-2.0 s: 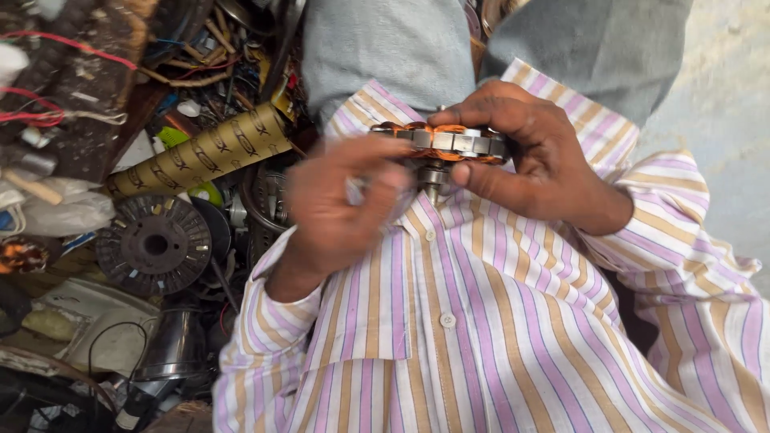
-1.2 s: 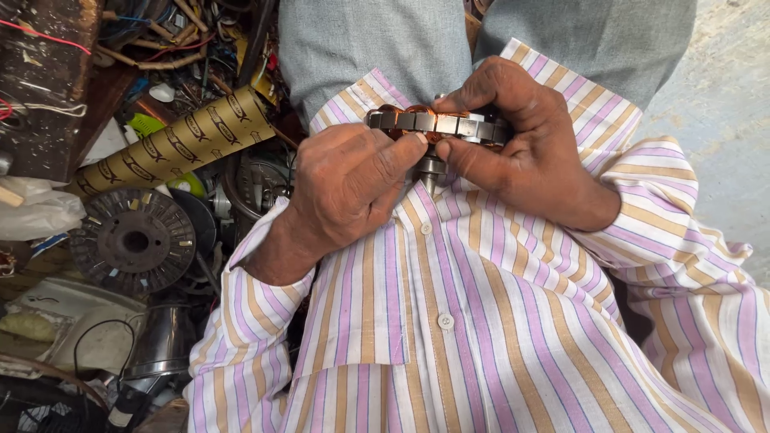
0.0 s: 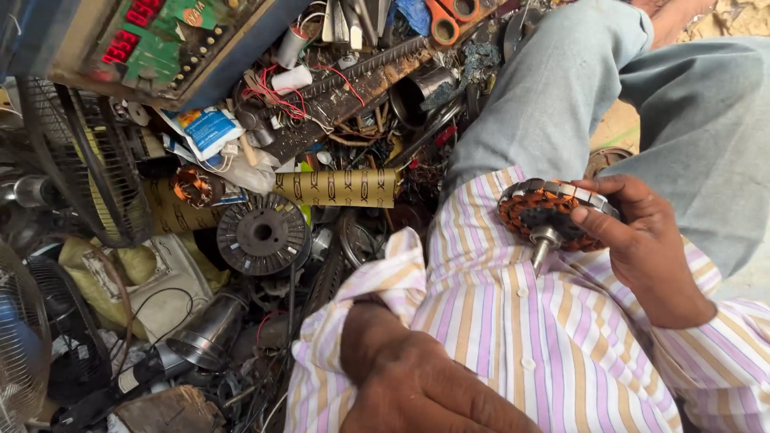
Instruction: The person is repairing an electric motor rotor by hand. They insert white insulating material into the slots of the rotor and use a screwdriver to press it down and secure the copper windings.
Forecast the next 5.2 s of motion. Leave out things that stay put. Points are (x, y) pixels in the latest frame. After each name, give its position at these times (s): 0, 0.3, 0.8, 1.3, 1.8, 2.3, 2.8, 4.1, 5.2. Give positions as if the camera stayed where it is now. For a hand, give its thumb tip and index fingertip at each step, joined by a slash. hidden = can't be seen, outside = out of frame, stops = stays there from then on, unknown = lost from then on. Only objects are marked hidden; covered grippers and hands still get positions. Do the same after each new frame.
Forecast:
blue-handled screwdriver: hidden hidden hidden hidden hidden (486, 184) (481, 227) (511, 206) (518, 284)
right hand: (580, 213)/(582, 190) (571, 218)/(575, 192) (567, 220)/(564, 195) (551, 234)/(552, 202) (544, 239)/(552, 207) (545, 236)/(559, 198) (546, 233)/(560, 198) (545, 241)/(554, 210) (539, 237)/(550, 200)

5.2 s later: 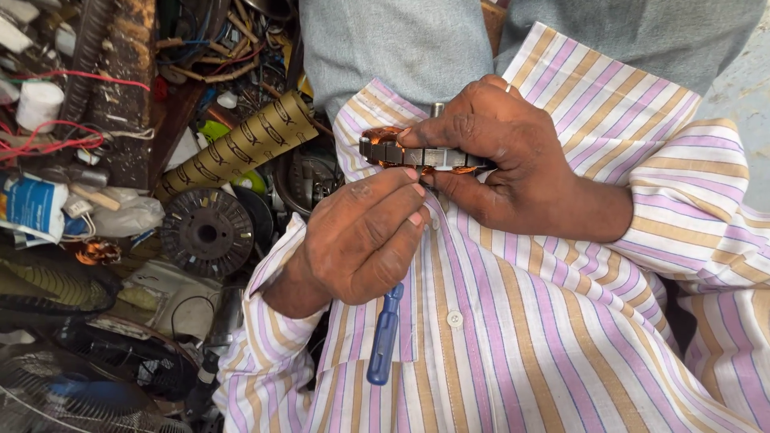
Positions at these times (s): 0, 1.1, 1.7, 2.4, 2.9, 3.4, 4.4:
copper-wound motor rotor with shaft: (430, 156) hidden (431, 154) (430, 163) (421, 141) (444, 103) (413, 150)
blue-handled screwdriver: (389, 315) (480, 222) (211, 187) (384, 298) (453, 229) hidden hidden
left hand: (437, 216)/(422, 215) (428, 200)/(434, 187) (350, 178)/(342, 168) (421, 219)/(419, 208) (384, 234)/(394, 219) (401, 245)/(405, 231) (382, 186)/(366, 184)
right hand: (430, 182)/(413, 138) (418, 187)/(411, 155) (426, 174)/(410, 137) (426, 187)/(412, 146) (441, 158)/(434, 121) (471, 48)/(451, 13) (432, 172)/(427, 139)

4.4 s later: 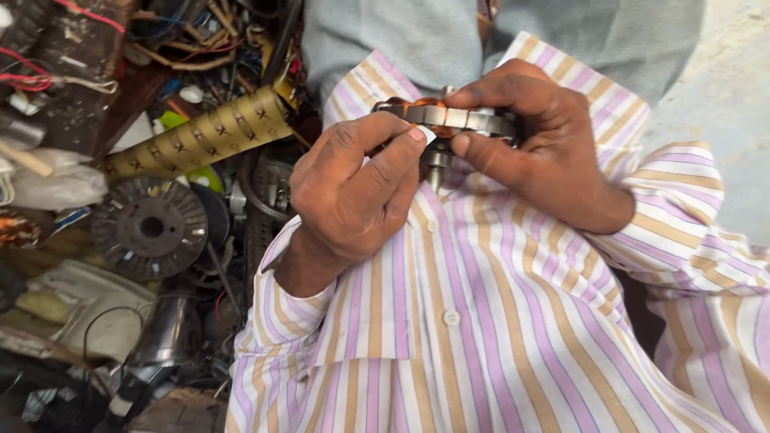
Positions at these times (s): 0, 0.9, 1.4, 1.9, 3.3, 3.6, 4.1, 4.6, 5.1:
copper-wound motor rotor with shaft: (444, 121) (449, 128) (453, 130) (459, 128) (455, 125) (454, 125) (454, 126) (459, 125) (466, 125)
small white insulation piece: (425, 133) (444, 139) (448, 138) (453, 142) (448, 134) (450, 134) stops
left hand: (422, 144)/(420, 131) (437, 156)/(440, 147) (443, 154)/(448, 142) (444, 153)/(448, 144) (443, 147)/(445, 136) (450, 150)/(450, 141) (461, 152)/(452, 144) (458, 160)/(453, 143) (451, 149)/(457, 134)
right hand: (459, 145)/(460, 112) (454, 151)/(464, 123) (454, 154)/(465, 122) (470, 160)/(484, 117) (463, 172)/(459, 145) (464, 172)/(459, 142) (460, 177)/(464, 147) (478, 168)/(489, 132) (459, 148)/(481, 108)

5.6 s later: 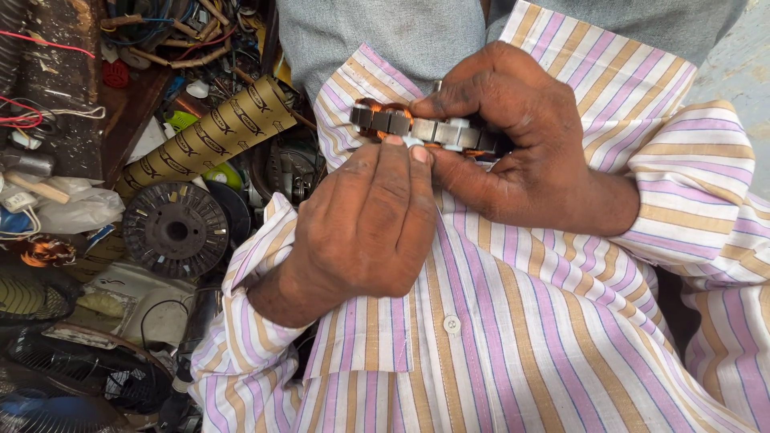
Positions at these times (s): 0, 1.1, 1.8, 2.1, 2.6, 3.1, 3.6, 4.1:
copper-wound motor rotor with shaft: (426, 130) (424, 122) (427, 128) (436, 127) (439, 134) (411, 161) (395, 139) (390, 135)
left hand: (416, 167)/(411, 151) outside (409, 144)/(390, 114) (435, 140)/(404, 113) (422, 153)/(431, 112) (401, 202)/(395, 149) (391, 189)/(367, 174) (321, 115)/(322, 112)
right hand: (418, 155)/(432, 110) (442, 141)/(447, 100) (439, 153)/(439, 108) (431, 147)/(455, 105) (438, 163)/(464, 107) (422, 211)/(443, 160) (396, 218)/(414, 175) (405, 188)/(412, 141)

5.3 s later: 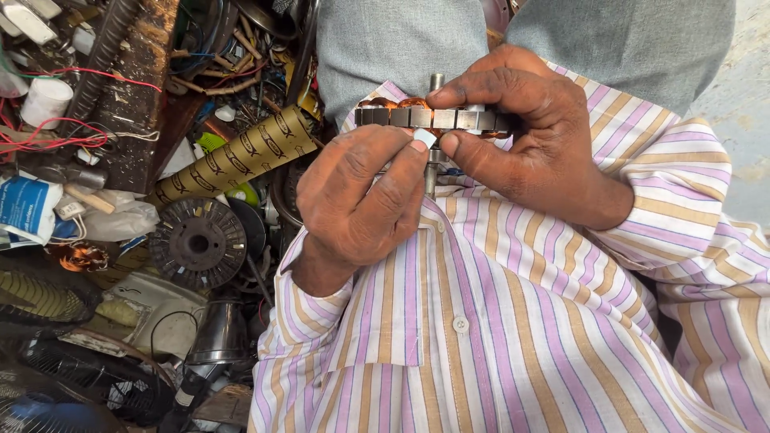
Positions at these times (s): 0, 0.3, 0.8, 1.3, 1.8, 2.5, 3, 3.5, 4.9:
copper-wound motor rotor with shaft: (433, 120) (432, 121) (434, 121) (434, 117) (437, 119) (444, 119) (441, 119) (443, 122) (402, 134)
small white insulation piece: (423, 137) (420, 141) (427, 132) (431, 128) (428, 129) (430, 128) (429, 128) (446, 157) hidden
left hand: (422, 148)/(422, 141) (411, 151)/(413, 147) (432, 149)/(426, 136) (437, 152)/(432, 137) (435, 144)/(431, 136) (434, 151)/(431, 136) (427, 156)/(425, 143) (457, 188)/(462, 167) (301, 101)/(307, 77)
right hand: (444, 146)/(443, 111) (441, 146)/(442, 112) (436, 143)/(444, 109) (435, 143)/(440, 106) (438, 138)/(442, 103) (438, 140)/(439, 106) (436, 142)/(439, 105) (445, 144)/(444, 102) (418, 172)/(441, 78)

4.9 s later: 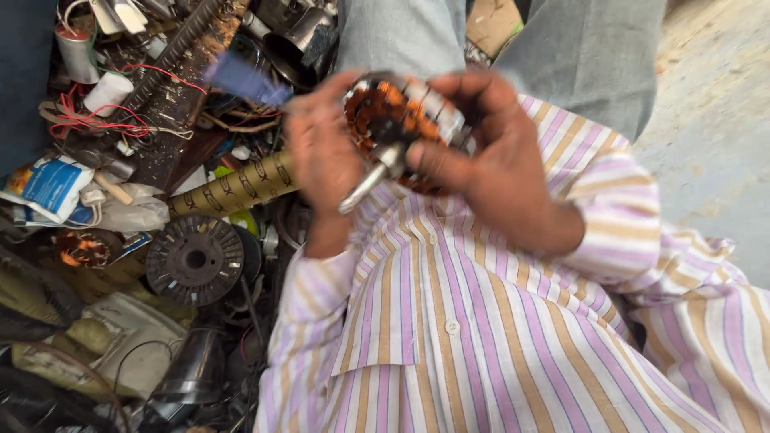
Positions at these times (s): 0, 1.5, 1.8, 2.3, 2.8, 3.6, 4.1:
copper-wound motor rotor with shaft: (407, 130) (472, 149) (474, 139) (463, 151) (486, 162) (475, 168) (469, 171)
blue-handled screwdriver: (262, 88) (428, 202) (536, 220) (501, 210) (548, 114) (599, 95) (400, 210)
left hand: (323, 114)/(330, 97) (488, 161)/(486, 136) (504, 166)/(496, 160) (491, 166)/(489, 136) (503, 135)/(501, 116) (514, 131)/(510, 123) (473, 171)/(473, 158)
right hand: (418, 160)/(438, 91) (512, 212)/(480, 139) (483, 173)/(478, 142) (460, 194)/(461, 145) (464, 199)/(461, 146) (460, 228)/(449, 168) (489, 237)/(478, 166)

